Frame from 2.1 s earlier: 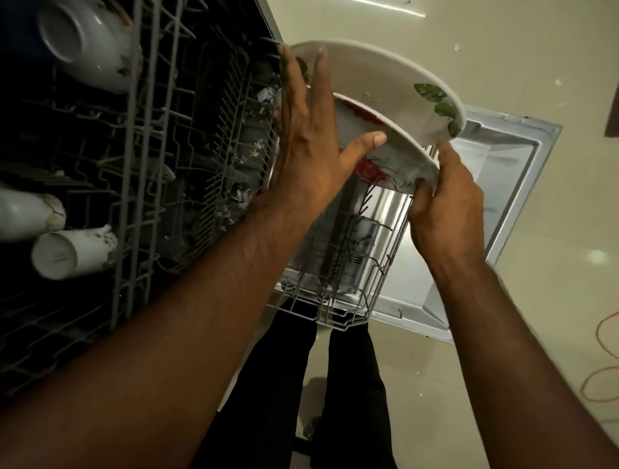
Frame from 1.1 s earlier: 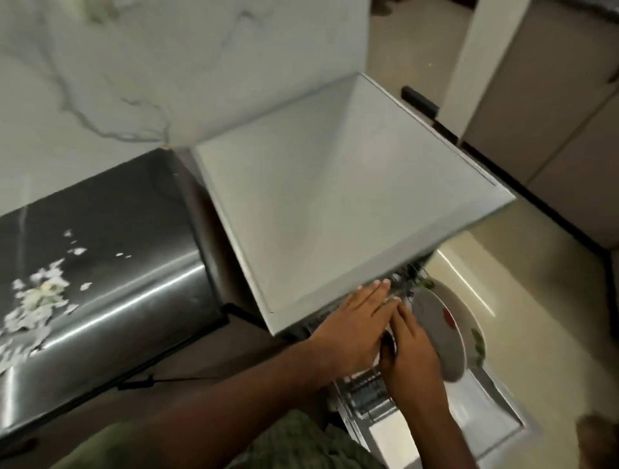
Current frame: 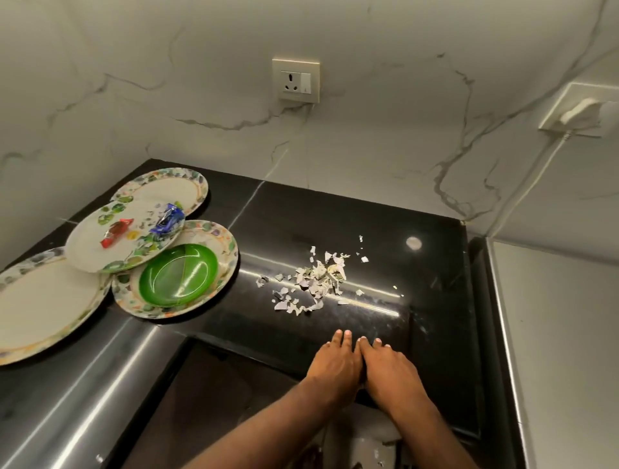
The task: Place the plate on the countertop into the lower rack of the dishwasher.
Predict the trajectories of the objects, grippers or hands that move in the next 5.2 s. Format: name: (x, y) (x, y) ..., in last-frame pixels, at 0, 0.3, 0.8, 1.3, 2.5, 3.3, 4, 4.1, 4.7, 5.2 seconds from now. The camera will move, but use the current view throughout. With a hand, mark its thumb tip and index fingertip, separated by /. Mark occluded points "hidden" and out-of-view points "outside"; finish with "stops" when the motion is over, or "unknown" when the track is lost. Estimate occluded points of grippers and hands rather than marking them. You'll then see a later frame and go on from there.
white plate with green leaves and yellow sticker: (126, 235) (126, 235) (126, 235) (126, 235) (126, 232) (257, 198) (206, 192) (204, 195) (233, 210) (295, 227)
left hand: (361, 378)/(358, 334) (358, 378)/(357, 334) (357, 363)/(354, 354) (301, 324)/(301, 316) (135, 260)/(138, 259) (222, 227)/(220, 239) (191, 234)/(198, 251) (185, 238)/(195, 253) (202, 248)/(212, 258) (227, 232)/(243, 246)
right hand: (358, 381)/(363, 335) (361, 370)/(364, 352) (369, 358)/(373, 359) (311, 316)/(305, 314) (255, 323)/(265, 300) (279, 297)/(291, 295) (279, 281)/(289, 250) (258, 276)/(270, 238) (242, 275)/(264, 232) (313, 240)/(353, 210)

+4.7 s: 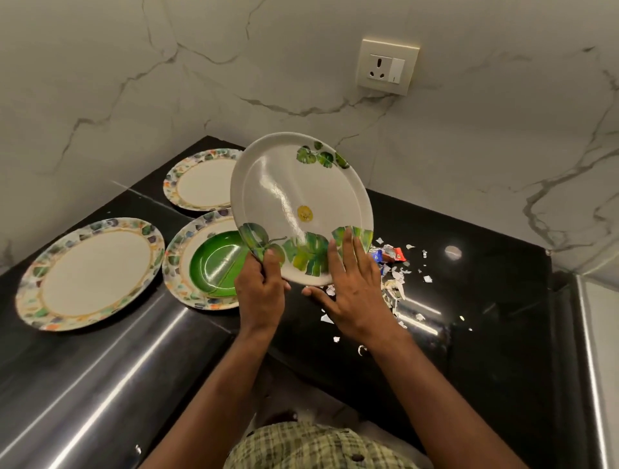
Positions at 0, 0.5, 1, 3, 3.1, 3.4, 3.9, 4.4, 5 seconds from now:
white plate with green leaves and yellow sticker: (302, 209) (367, 238) (432, 270) hidden hidden outside outside outside outside
left hand: (268, 249)/(277, 262) (295, 235)/(310, 253) (371, 247)/(372, 247) unknown
right hand: (307, 286)/(333, 239) (392, 259)/(444, 231) (526, 305)/(507, 308) unknown

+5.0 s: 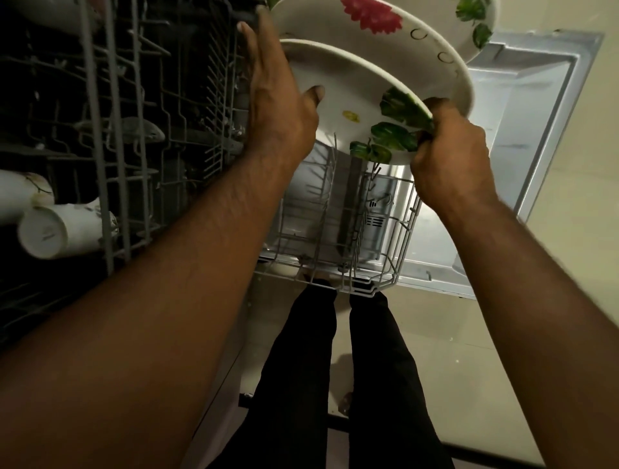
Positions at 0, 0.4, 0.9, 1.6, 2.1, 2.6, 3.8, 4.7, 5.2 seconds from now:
left hand: (311, 89)/(256, 11) (368, 243)/(334, 140) outside/(167, 438) unknown
right hand: (428, 141)/(425, 109) (402, 227)/(423, 176) outside/(233, 397) unknown

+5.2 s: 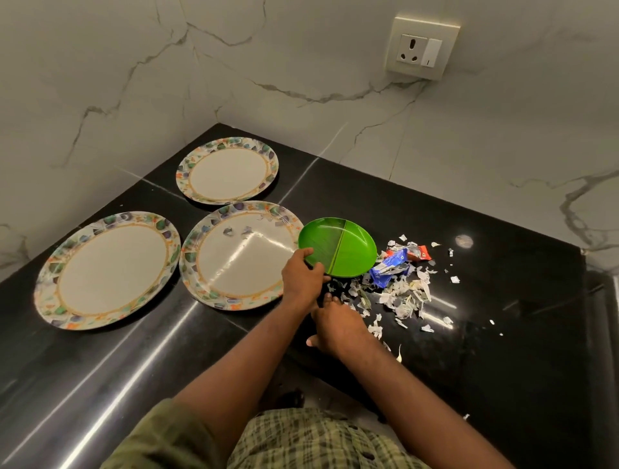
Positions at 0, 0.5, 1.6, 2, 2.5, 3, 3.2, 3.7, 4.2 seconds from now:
small green plate: (337, 248) (359, 248) (351, 248) stops
plate with multicolored patterned rim: (243, 255) (243, 255) (248, 254) (242, 246) (260, 210) (292, 203) (332, 211) (460, 293) outside
left hand: (315, 265)/(311, 250) (337, 275)/(331, 256) (216, 295)/(203, 286) (214, 264)/(214, 255) (287, 233)/(248, 191) (248, 226)/(250, 208) (284, 233)/(288, 215) (402, 273)/(413, 264) (543, 415)/(608, 427)
right hand: (311, 337)/(315, 295) (310, 339)/(318, 304) (292, 324)/(310, 312) (291, 290)/(300, 246) (274, 292)/(267, 286) (312, 255)/(338, 210) (342, 252)/(369, 216) (424, 298)/(473, 274) (588, 428)/outside

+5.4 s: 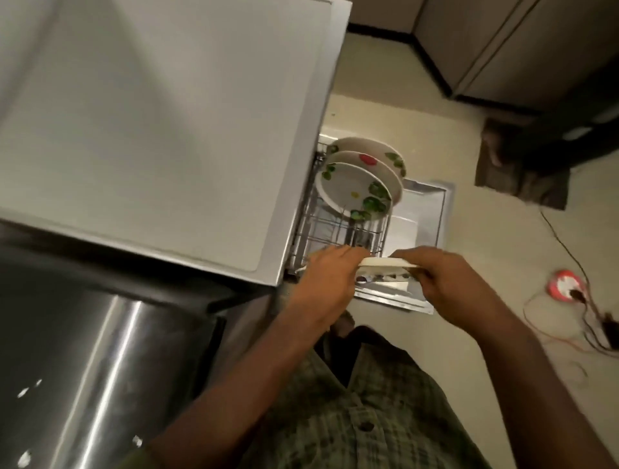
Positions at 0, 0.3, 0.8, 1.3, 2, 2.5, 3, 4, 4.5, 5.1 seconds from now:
plate with multicolored patterned rim: (377, 270) (378, 263) (361, 220) (358, 203) (354, 197) (340, 198) (340, 198) (340, 198) hidden hidden
left hand: (352, 271)/(364, 258) (338, 250)/(356, 240) (338, 208)/(345, 202) (339, 192)/(343, 187) (343, 188)/(331, 169) (354, 233)/(343, 206) (365, 265)/(359, 222) (219, 361)/(174, 328) outside outside
right hand: (411, 271)/(389, 260) (417, 272)/(401, 255) (393, 225)/(388, 215) (385, 205)/(384, 197) (388, 204)/(384, 200) (379, 235)/(379, 213) (369, 257)/(358, 222) (217, 347)/(180, 321) outside outside

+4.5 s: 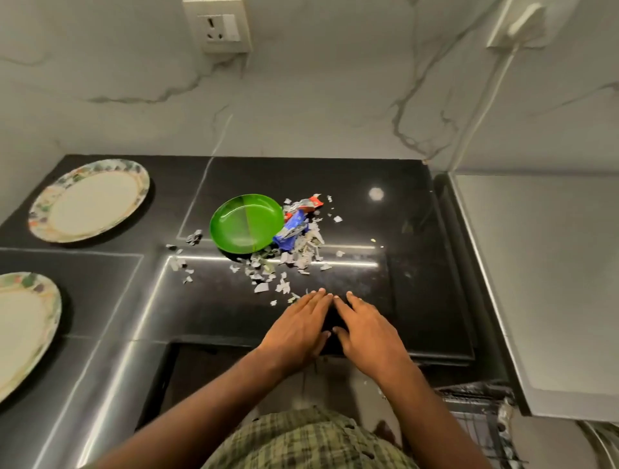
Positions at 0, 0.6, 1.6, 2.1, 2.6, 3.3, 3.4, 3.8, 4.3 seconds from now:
plate with multicolored patterned rim: (19, 329) (19, 329) (19, 329) (19, 329) (19, 329) (19, 329) outside (8, 340) (141, 258)
left hand: (331, 326)/(332, 287) (305, 328)/(309, 292) (291, 319)/(286, 285) (228, 318)/(187, 299) (128, 324)/(122, 320) (32, 334)/(77, 322) (47, 336)/(74, 322) (69, 348)/(55, 352) (144, 317)/(149, 303)
right hand: (336, 325)/(335, 291) (326, 324)/(327, 311) (323, 315)/(316, 298) (279, 306)/(290, 281) (188, 345)/(183, 312) (192, 343)/(179, 293) (194, 343)/(180, 293) (193, 330)/(179, 296) (192, 243)/(197, 223)

